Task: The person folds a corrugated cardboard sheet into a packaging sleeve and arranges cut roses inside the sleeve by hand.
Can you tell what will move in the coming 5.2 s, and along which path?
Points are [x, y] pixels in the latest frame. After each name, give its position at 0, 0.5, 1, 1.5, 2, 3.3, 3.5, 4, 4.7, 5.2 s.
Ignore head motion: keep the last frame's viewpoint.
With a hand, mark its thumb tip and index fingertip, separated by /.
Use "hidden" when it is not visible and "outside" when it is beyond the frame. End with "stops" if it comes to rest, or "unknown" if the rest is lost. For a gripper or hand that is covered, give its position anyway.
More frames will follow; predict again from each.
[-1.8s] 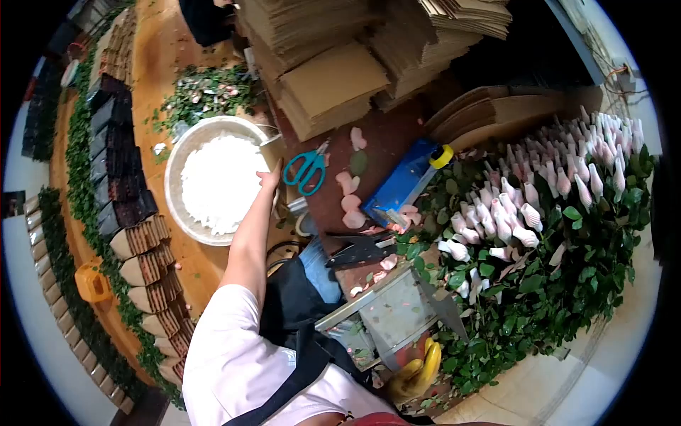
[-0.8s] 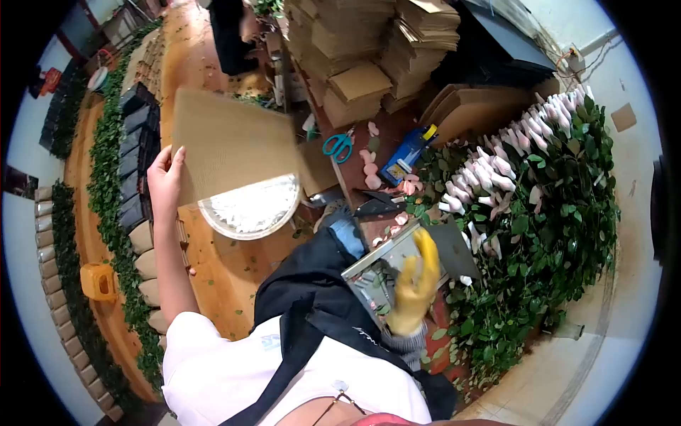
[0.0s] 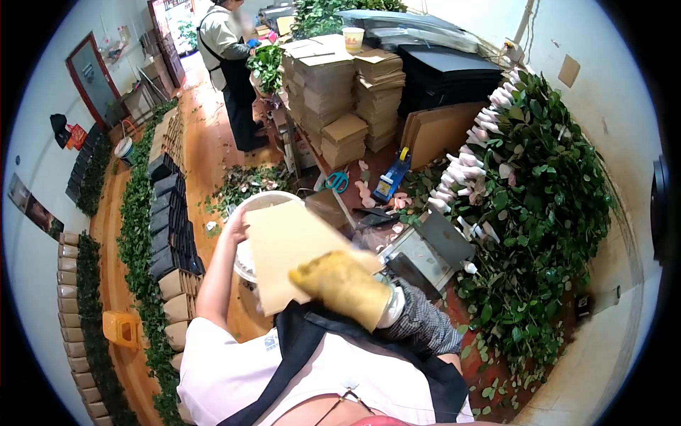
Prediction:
large corrugated cardboard sheet: [293, 250] [450, 200] [474, 230] [437, 235] [425, 268] [423, 259] [420, 259] [422, 267] [422, 259] [440, 260]
small cardboard insert: [344, 127] [344, 127] [344, 127] [344, 127] [344, 127] [350, 127] [356, 125] [408, 254] stops
left hand: [244, 203]/[258, 208] [374, 185]/[436, 170] [410, 217]/[401, 214] [421, 263]/[430, 262] [410, 277]/[428, 259] [354, 137]/[345, 120] [356, 138]/[348, 108] [412, 244]/[404, 245] [413, 258]/[407, 262] [396, 274]/[405, 265]
right hand: [315, 280]/[307, 274] [476, 225]/[480, 206] [489, 256]/[495, 246] [450, 242]/[452, 232] [435, 231]/[436, 229] [415, 287]/[429, 254] [416, 286]/[429, 254] [419, 282]/[427, 258] [419, 269]/[420, 254] [413, 285]/[418, 286]

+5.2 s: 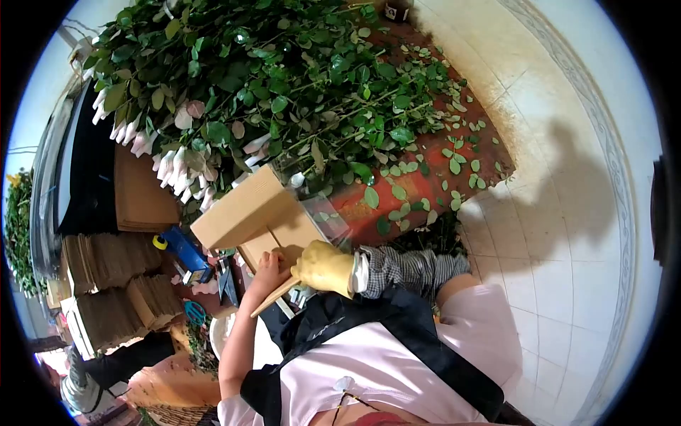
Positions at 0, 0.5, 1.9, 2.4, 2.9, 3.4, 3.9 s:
large corrugated cardboard sheet: [279, 234] [282, 250] stops
small cardboard insert: [264, 252] [263, 252] [259, 248] [251, 249] stops
pink rose with leafy stem: hidden hidden [294, 114] [315, 224] [330, 227] [328, 229] hidden
pink rose with leafy stem: hidden hidden [340, 150] [340, 150] [340, 150] [346, 72] [306, 221]
right hand: [304, 280]/[306, 272] [357, 120]/[350, 110] [358, 96]/[353, 92] [372, 189]/[360, 189] [365, 180]/[355, 170] [386, 84]/[380, 75] [332, 208]/[331, 208]

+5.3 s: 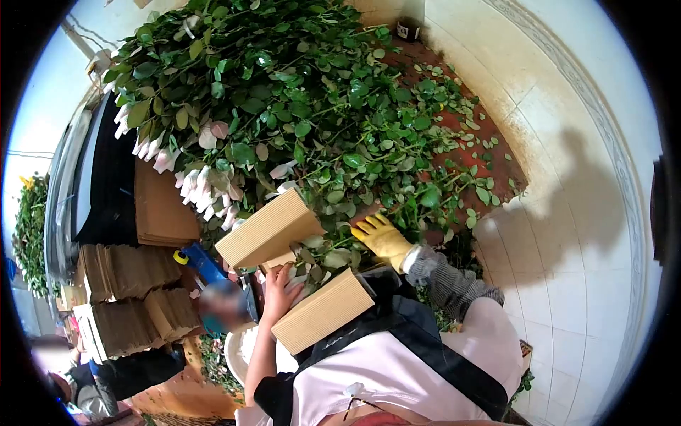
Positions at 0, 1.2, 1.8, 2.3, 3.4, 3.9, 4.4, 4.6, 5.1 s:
pink rose with leafy stem: hidden hidden hidden hidden [339, 241] [339, 247] [335, 265] [333, 265] hidden
pink rose with leafy stem: hidden hidden hidden hidden hidden [390, 172] [337, 248] [338, 251] hidden
white foam bud net: hidden hidden hidden hidden hidden [338, 167] [286, 269] hidden hidden
left hand: [301, 286]/[291, 265] [300, 286]/[291, 265] [300, 284]/[290, 266] [300, 284]/[290, 266] [288, 270]/[290, 261] [294, 277]/[291, 266] [298, 291]/[293, 279] [295, 288]/[292, 285] [296, 283]/[290, 280]
right hand: [366, 251]/[355, 229] [350, 183]/[337, 159] [343, 138]/[340, 140] [309, 117]/[298, 99] [393, 226]/[383, 211] [435, 187]/[427, 175] [381, 230]/[373, 222] [381, 236]/[373, 236] [364, 170]/[367, 168]

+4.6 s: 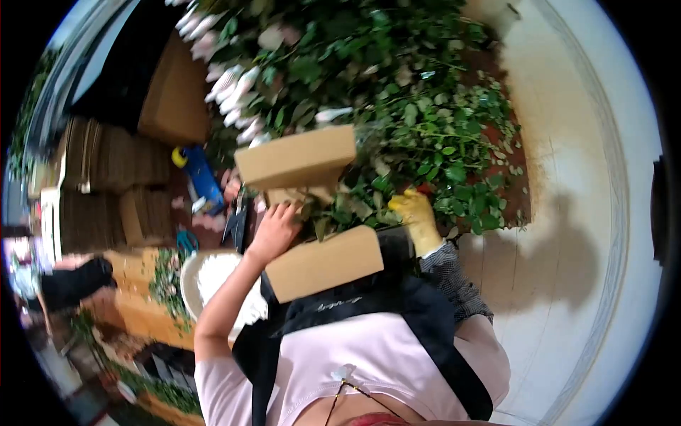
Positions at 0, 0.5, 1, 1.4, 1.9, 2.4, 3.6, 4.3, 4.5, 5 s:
pink rose with leafy stem: hidden hidden hidden [326, 80] [329, 87] [273, 28] hidden hidden hidden hidden
left hand: [298, 229]/[294, 224] [298, 223]/[293, 218] [295, 239]/[303, 218] [296, 239]/[299, 214] [294, 235]/[298, 214] [296, 235]/[297, 216] [294, 228]/[303, 201] [295, 230]/[298, 204] [295, 230]/[297, 201] [294, 226]/[292, 200]
right hand: [398, 208]/[390, 204] [406, 139]/[407, 138] [341, 43]/[337, 36] [367, 63]/[360, 61] [383, 58]/[387, 42] [331, 33]/[309, 12] [395, 81]/[385, 66] [392, 150]/[382, 129] [378, 46]/[374, 30] [405, 44]/[401, 33]

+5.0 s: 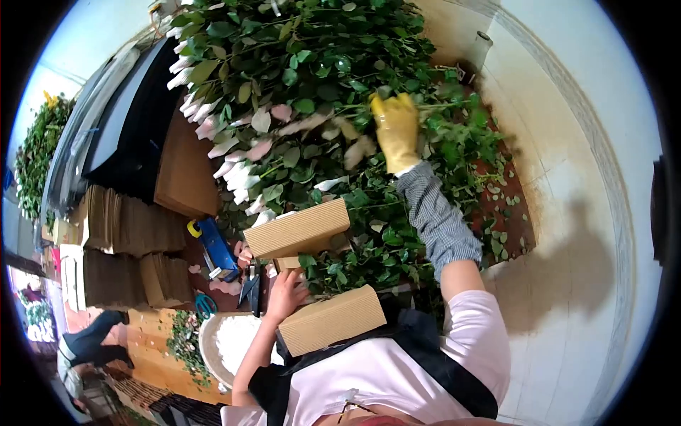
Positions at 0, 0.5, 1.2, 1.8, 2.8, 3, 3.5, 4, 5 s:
pink rose with leafy stem: hidden hidden hidden hidden hidden hidden hidden [286, 293] [324, 293]
pink rose with leafy stem: [356, 115] [323, 145] [318, 159] [346, 255] [342, 255] hidden hidden hidden [322, 260]
pink rose with leafy stem: hidden hidden hidden hidden [387, 145] [369, 219] [351, 246] [293, 252] [293, 252]
pink rose with leafy stem: [356, 263] [356, 265] [356, 265] hidden hidden hidden hidden hidden [297, 271]
white foam bud net: hidden [268, 152] [242, 197] [292, 261] hidden hidden hidden [271, 267] [271, 267]
white foam bud net: hidden hidden hidden hidden [319, 149] [298, 261] [298, 253] [270, 259] [270, 259]
left hand: [304, 289]/[299, 266] [305, 290]/[305, 269] [304, 290]/[304, 268] [307, 291]/[303, 269] [302, 292]/[303, 269] [304, 291]/[301, 268] [307, 290]/[297, 277] [278, 291]/[279, 293] [266, 297]/[266, 301]
right hand: [382, 110]/[377, 100] [362, 125]/[361, 108] [362, 123]/[360, 101] [398, 252]/[397, 251] [425, 151]/[423, 144] [414, 212]/[407, 202] [372, 251]/[367, 246] [289, 291]/[264, 279] [332, 288]/[335, 283]

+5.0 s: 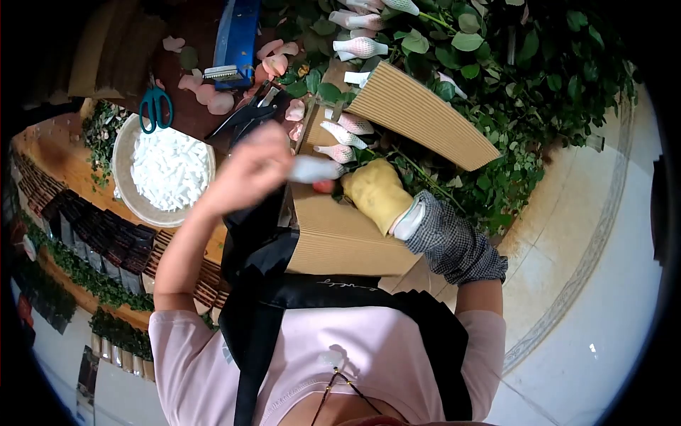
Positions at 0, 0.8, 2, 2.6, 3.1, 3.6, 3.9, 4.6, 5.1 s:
pink rose with leafy stem: [372, 151] [372, 151] [374, 147] [372, 145] [370, 147] [364, 148] [364, 148] [364, 148] [358, 142]
left hand: [288, 167]/[282, 170] [317, 152]/[301, 147] [342, 127]/[325, 126] [252, 169]/[250, 164] [331, 141]/[317, 123] [299, 165]/[303, 160] [296, 169]/[305, 158] [320, 182]/[321, 170] [331, 168]/[334, 154]
right hand: [353, 187]/[359, 184] [350, 169]/[365, 166] [368, 145]/[376, 128] [370, 153]/[376, 145] [382, 159]/[385, 140] [337, 185]/[348, 181] [334, 191]/[349, 174] [344, 170]/[351, 154] [356, 160]/[357, 138]

